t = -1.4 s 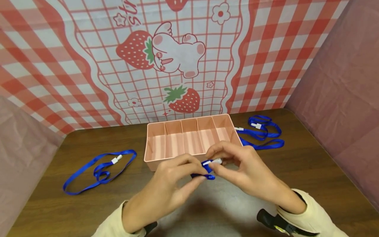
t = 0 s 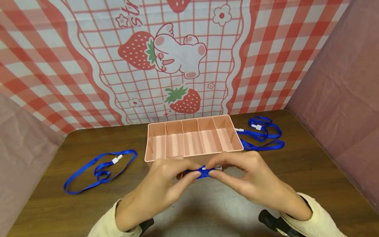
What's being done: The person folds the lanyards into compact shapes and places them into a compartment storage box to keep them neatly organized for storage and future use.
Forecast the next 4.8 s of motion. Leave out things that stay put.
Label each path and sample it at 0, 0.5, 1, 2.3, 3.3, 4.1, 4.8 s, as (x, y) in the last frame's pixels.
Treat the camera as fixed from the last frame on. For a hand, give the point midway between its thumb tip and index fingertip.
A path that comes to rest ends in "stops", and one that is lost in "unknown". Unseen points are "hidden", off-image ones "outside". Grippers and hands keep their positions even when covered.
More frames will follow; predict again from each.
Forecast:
blue lanyard with white clip: (204, 172) (211, 175) (237, 142) (226, 148) (223, 144) stops
blue lanyard with white clip: (101, 171) (101, 171) (101, 171) (101, 171) (101, 171) (101, 171) (84, 168)
left hand: (205, 172) (210, 172) (193, 164) (185, 173) (183, 176) (130, 158) (123, 162)
right hand: (212, 171) (213, 171) (239, 144) (232, 146) (233, 150) (218, 155) (157, 173)

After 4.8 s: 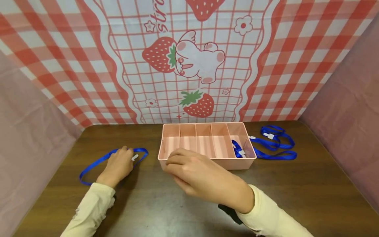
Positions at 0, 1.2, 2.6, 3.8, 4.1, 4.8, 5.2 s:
blue lanyard with white clip: (109, 159) (155, 174) hidden (232, 164) (227, 162) (226, 166) (225, 171)
left hand: (136, 159) (153, 152) (175, 159) (160, 163) (154, 160) stops
right hand: (172, 171) (158, 158) (205, 162) (245, 169) (250, 169) (256, 174) (261, 183)

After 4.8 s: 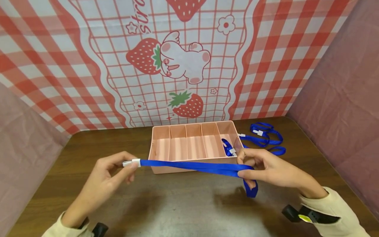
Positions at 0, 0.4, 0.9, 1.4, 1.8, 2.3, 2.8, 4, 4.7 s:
blue lanyard with white clip: (203, 167) (201, 172) (202, 171) (201, 165) (198, 161) (197, 156) (198, 154) (206, 171) (201, 190)
left hand: (143, 165) (142, 165) (139, 162) (134, 159) (126, 155) (124, 156) (125, 156) (134, 181) (122, 216)
right hand: (245, 172) (251, 180) (257, 180) (268, 175) (281, 171) (282, 161) (286, 148) (289, 159) (282, 167)

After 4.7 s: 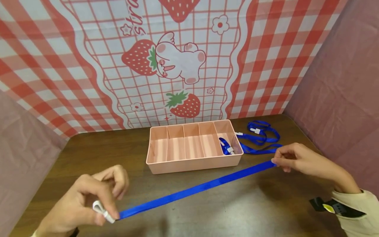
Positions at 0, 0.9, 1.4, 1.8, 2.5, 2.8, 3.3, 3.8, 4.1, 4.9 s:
blue lanyard with white clip: (198, 189) (191, 170) (189, 181) (188, 189) (192, 190) (191, 191) (190, 188) (193, 187) (192, 186) (194, 176)
left hand: (120, 216) (128, 159) (124, 167) (136, 171) (162, 172) (170, 171) (190, 170) (202, 172) (204, 169) (207, 170)
right hand: (279, 164) (271, 162) (264, 161) (258, 166) (245, 169) (237, 168) (216, 173) (208, 173) (207, 166) (205, 169)

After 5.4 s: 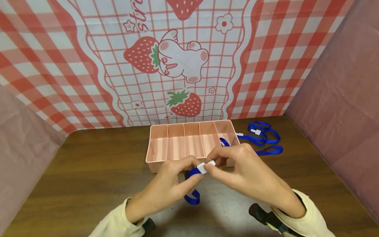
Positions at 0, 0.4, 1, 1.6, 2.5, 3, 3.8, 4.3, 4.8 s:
blue lanyard with white clip: (194, 181) (191, 176) (195, 171) (203, 170) (205, 162) (205, 157) (196, 178) (198, 177) (198, 167)
left hand: (208, 174) (207, 175) (203, 174) (197, 174) (187, 166) (175, 162) (163, 202) (166, 201) (175, 173)
right hand: (209, 166) (210, 168) (214, 169) (228, 167) (247, 157) (252, 152) (246, 158) (239, 158) (228, 161)

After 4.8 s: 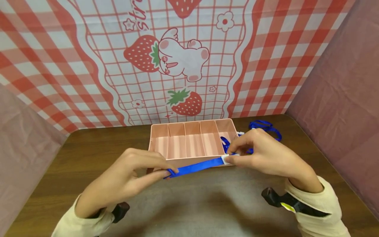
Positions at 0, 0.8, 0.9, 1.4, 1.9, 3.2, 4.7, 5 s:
blue lanyard with white clip: (198, 167) (192, 172) (192, 172) (188, 174) (190, 171) (199, 159) (200, 181) (199, 188)
left hand: (176, 173) (189, 169) (189, 171) (188, 174) (192, 174) (183, 164) (190, 200) (194, 209)
right hand: (229, 161) (209, 170) (206, 171) (198, 173) (196, 174) (221, 156) (215, 172) (209, 180)

